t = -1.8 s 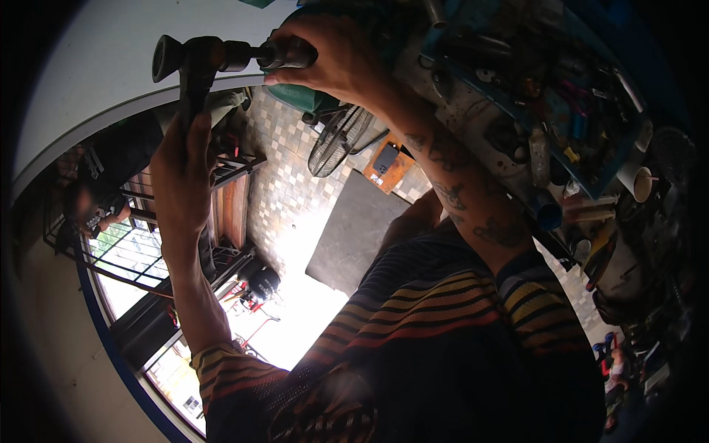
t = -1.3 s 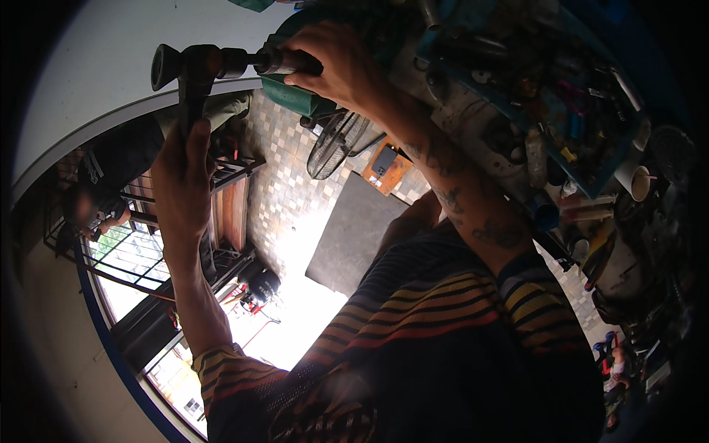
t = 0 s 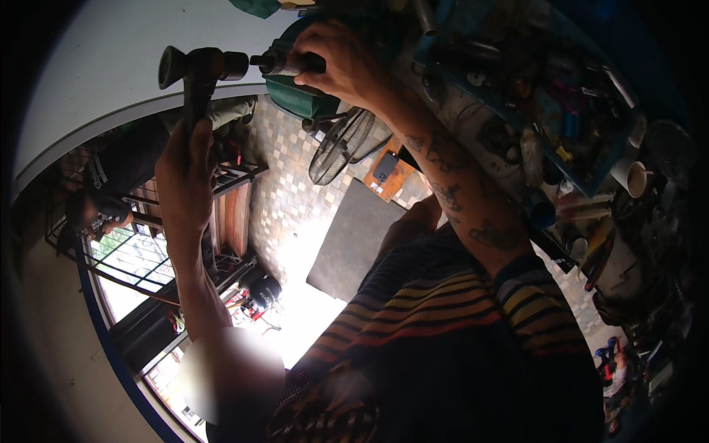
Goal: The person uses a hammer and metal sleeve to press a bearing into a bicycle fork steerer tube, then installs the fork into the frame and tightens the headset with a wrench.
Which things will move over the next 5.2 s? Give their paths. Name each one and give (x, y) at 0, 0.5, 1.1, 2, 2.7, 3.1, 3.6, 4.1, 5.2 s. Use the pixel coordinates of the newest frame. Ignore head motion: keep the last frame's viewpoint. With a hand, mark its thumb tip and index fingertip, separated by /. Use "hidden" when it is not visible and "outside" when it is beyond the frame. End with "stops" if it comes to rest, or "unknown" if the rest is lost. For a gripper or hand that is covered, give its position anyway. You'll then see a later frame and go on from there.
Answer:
black-handled hammer: (196, 114) (322, 168) (615, 362) (620, 372) stops
steel bottom bracket cartridge with spindle: (282, 63) (299, 74) (329, 94) stops
threaded metal bearing cup: hidden hidden hidden (657, 215) (658, 299) (652, 328) (650, 336) (653, 308) (638, 309)
thin black grease brush: hidden hidden hidden hidden (604, 427) hidden hidden (603, 332) (608, 367)
left hand: (200, 121)/(211, 134) (324, 175)/(342, 142) (250, 22)/(220, 9) (566, 234)/(560, 231) (601, 374)/(615, 376) (621, 375)/(634, 382) (653, 354)/(654, 339) (592, 291)/(591, 283) (599, 324)/(603, 314)
right hand: (299, 80)/(297, 59) (360, 182)/(372, 140) (623, 292)/(623, 297) (652, 200)/(661, 214) (651, 311)/(668, 286) (642, 335)/(664, 322) (642, 340)/(660, 333) (648, 317)/(659, 299) (635, 317)/(648, 298)

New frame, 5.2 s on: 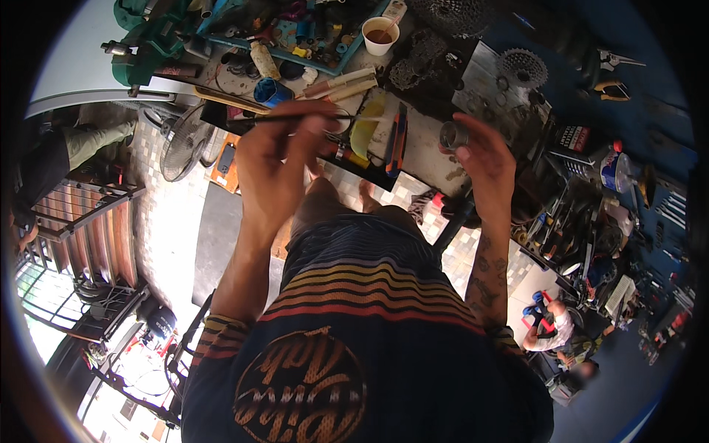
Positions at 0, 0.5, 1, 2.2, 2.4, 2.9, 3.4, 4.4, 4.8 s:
threaded metal bearing cup: (453, 136) (445, 136) (444, 136) (447, 136) (449, 137) (439, 136) (437, 143) (451, 142) (446, 144)
thin black grease brush: (305, 116) (398, 139) (390, 117) (317, 136) stops
left hand: (325, 126)/(336, 120) (407, 150)/(419, 141) (408, 133)/(415, 125) (313, 140)/(334, 120) (312, 130)/(338, 103) (383, 164)/(423, 141) (392, 155)/(412, 143) (391, 153)/(440, 135) (412, 176)/(440, 152)
right hand: (457, 149)/(460, 116) (444, 157)/(453, 114) (441, 159)/(453, 117) (460, 146)/(449, 114) (461, 145)/(449, 117) (440, 153)/(443, 116) (446, 150)/(441, 122) (460, 120)/(438, 132) (456, 136)/(439, 127)

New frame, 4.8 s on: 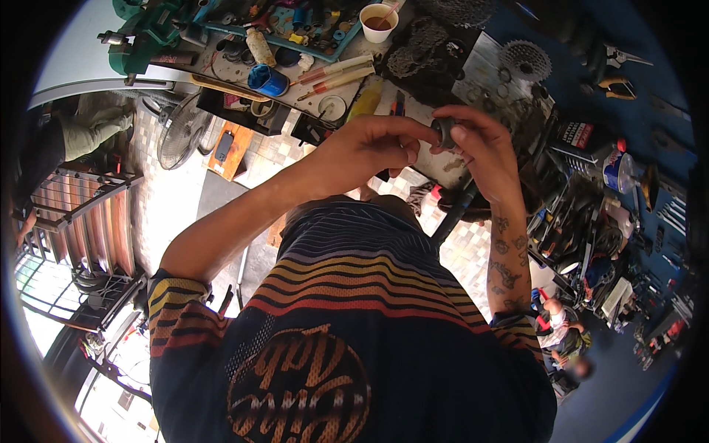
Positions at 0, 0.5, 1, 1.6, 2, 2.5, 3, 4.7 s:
threaded metal bearing cup: (443, 133) (450, 122) (462, 126) (436, 128) (429, 127) (433, 128) (437, 132) (422, 142)
thin black grease brush: (307, 122) (307, 122) (307, 122) (342, 133) (381, 174) (296, 95) (305, 117) (305, 117)
left hand: (406, 165)/(435, 141) (403, 149)/(437, 127) (288, 135)/(287, 102) (341, 143)/(350, 126) (391, 174)/(397, 150) (305, 104)/(305, 94) (298, 140)/(323, 103) (387, 169)/(412, 149)
right hand: (454, 124)/(436, 115) (459, 115)/(443, 107) (463, 145)/(463, 102) (436, 146)/(439, 104) (430, 151)/(430, 108) (439, 143)/(436, 105) (460, 130)/(429, 114) (427, 161)/(427, 127)

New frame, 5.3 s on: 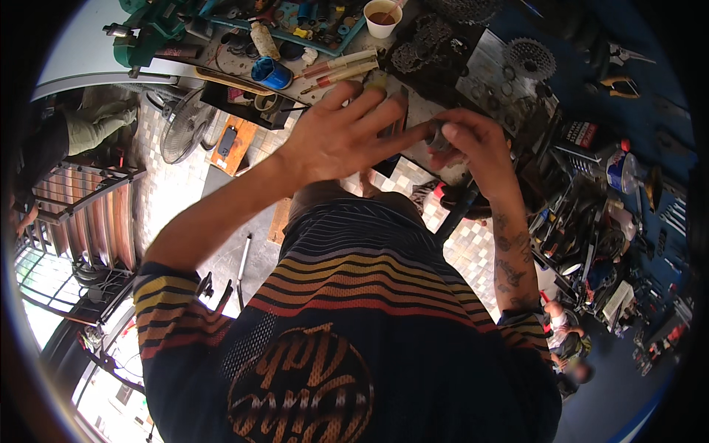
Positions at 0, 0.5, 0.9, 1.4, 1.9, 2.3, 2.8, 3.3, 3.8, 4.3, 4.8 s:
steel bottom bracket cartridge with spindle: (121, 31) (121, 31) (121, 31) (121, 31) (121, 31) (121, 31) (121, 31) (121, 31) (120, 32) (116, 35) (92, 68)
threaded metal bearing cup: (439, 135) (451, 119) (461, 126) (472, 170) (495, 245) (543, 298) (547, 277) (525, 216) (272, 97) (174, 53) (91, 60)
left hand: (386, 140)/(425, 124) (411, 143)/(437, 126) (403, 114)/(432, 114) (413, 152)/(463, 156) (478, 224)/(485, 232) (486, 203)/(493, 192) (497, 195)/(497, 188) (429, 143)/(421, 126) (110, 27)/(106, 25) (92, 47)/(98, 45) (61, 88)/(70, 80)
right hand: (443, 130)/(430, 121) (451, 126)/(449, 101) (460, 146)/(474, 111) (478, 172)/(472, 157) (491, 253)/(501, 244) (534, 306)/(552, 292) (544, 287)/(557, 270) (517, 228)/(532, 201) (264, 111)/(289, 72) (170, 70)/(179, 42) (92, 75)/(89, 50)

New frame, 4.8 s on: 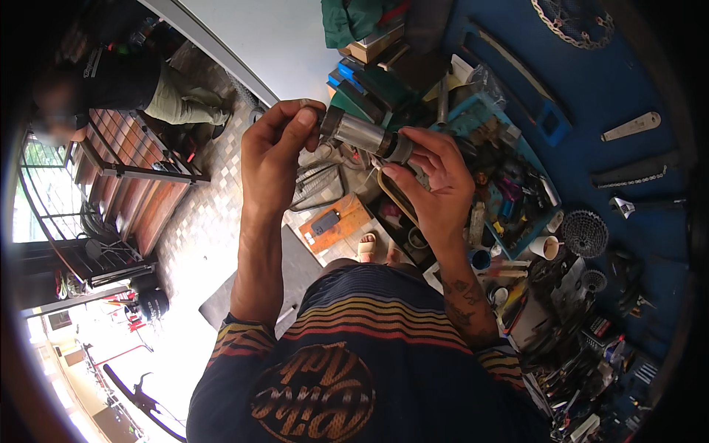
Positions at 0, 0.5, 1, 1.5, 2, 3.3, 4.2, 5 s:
black-handled hammer: (536, 356) (536, 356) (536, 356) (536, 356) (536, 356) (411, 157) (323, 69) (301, 57)
steel bottom bracket cartridge with spindle: (358, 132) (374, 124) (370, 112) (357, 92) (368, 87) hidden (366, 84) (369, 85)
threaded metal bearing cup: (400, 147) (409, 139) (408, 127) (382, 107) hidden hidden hidden hidden
left hand: (308, 112)/(319, 109) (331, 99)/(337, 97) (333, 90)/(341, 87) (338, 68)/(335, 68) (369, 67)/(362, 63) (462, 200)/(451, 183) (347, 76)/(329, 72) (307, 76)/(328, 63)
right hand: (386, 169)/(405, 130) (396, 159)/(416, 123) (396, 147)/(418, 109) (371, 122)/(385, 95) (444, 196)/(461, 179) (385, 294)/(404, 266) (365, 97)/(372, 69) (369, 89)/(373, 71)

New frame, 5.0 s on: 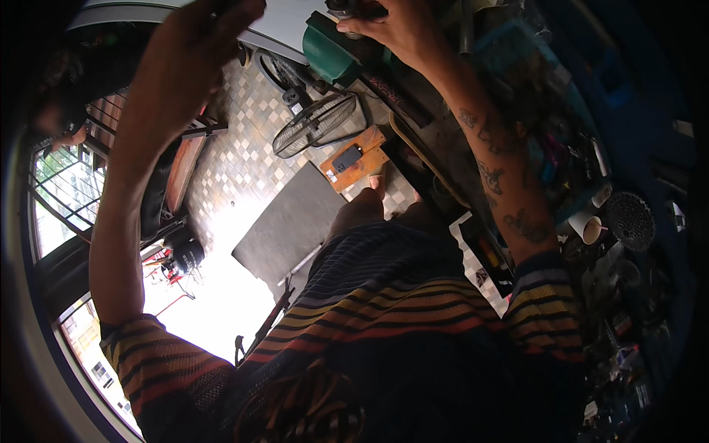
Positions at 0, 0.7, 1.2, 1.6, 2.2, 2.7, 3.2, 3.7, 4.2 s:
black-handled hammer: (227, 9) (218, 17) hidden hidden hidden outside outside outside outside
steel bottom bracket cartridge with spindle: (348, 13) (360, 12) (353, 28) (354, 25) (357, 18) (349, 13) (343, 13) stops
left hand: (231, 33)/(259, 4) (270, 36)/(263, 31) outside/(232, 34) (258, 2)/(247, 37) outside/(263, 28) (271, 9)/(262, 10) (257, 9)/(245, 18) (266, 2)/(260, 24) (258, 10)/(252, 26)
right hand: (343, 19)/outside (347, 29)/outside (341, 17)/(345, 1) (353, 27)/(358, 8) (354, 27)/(363, 10) (346, 36)/(358, 10) (341, 34)/(355, 12) stops

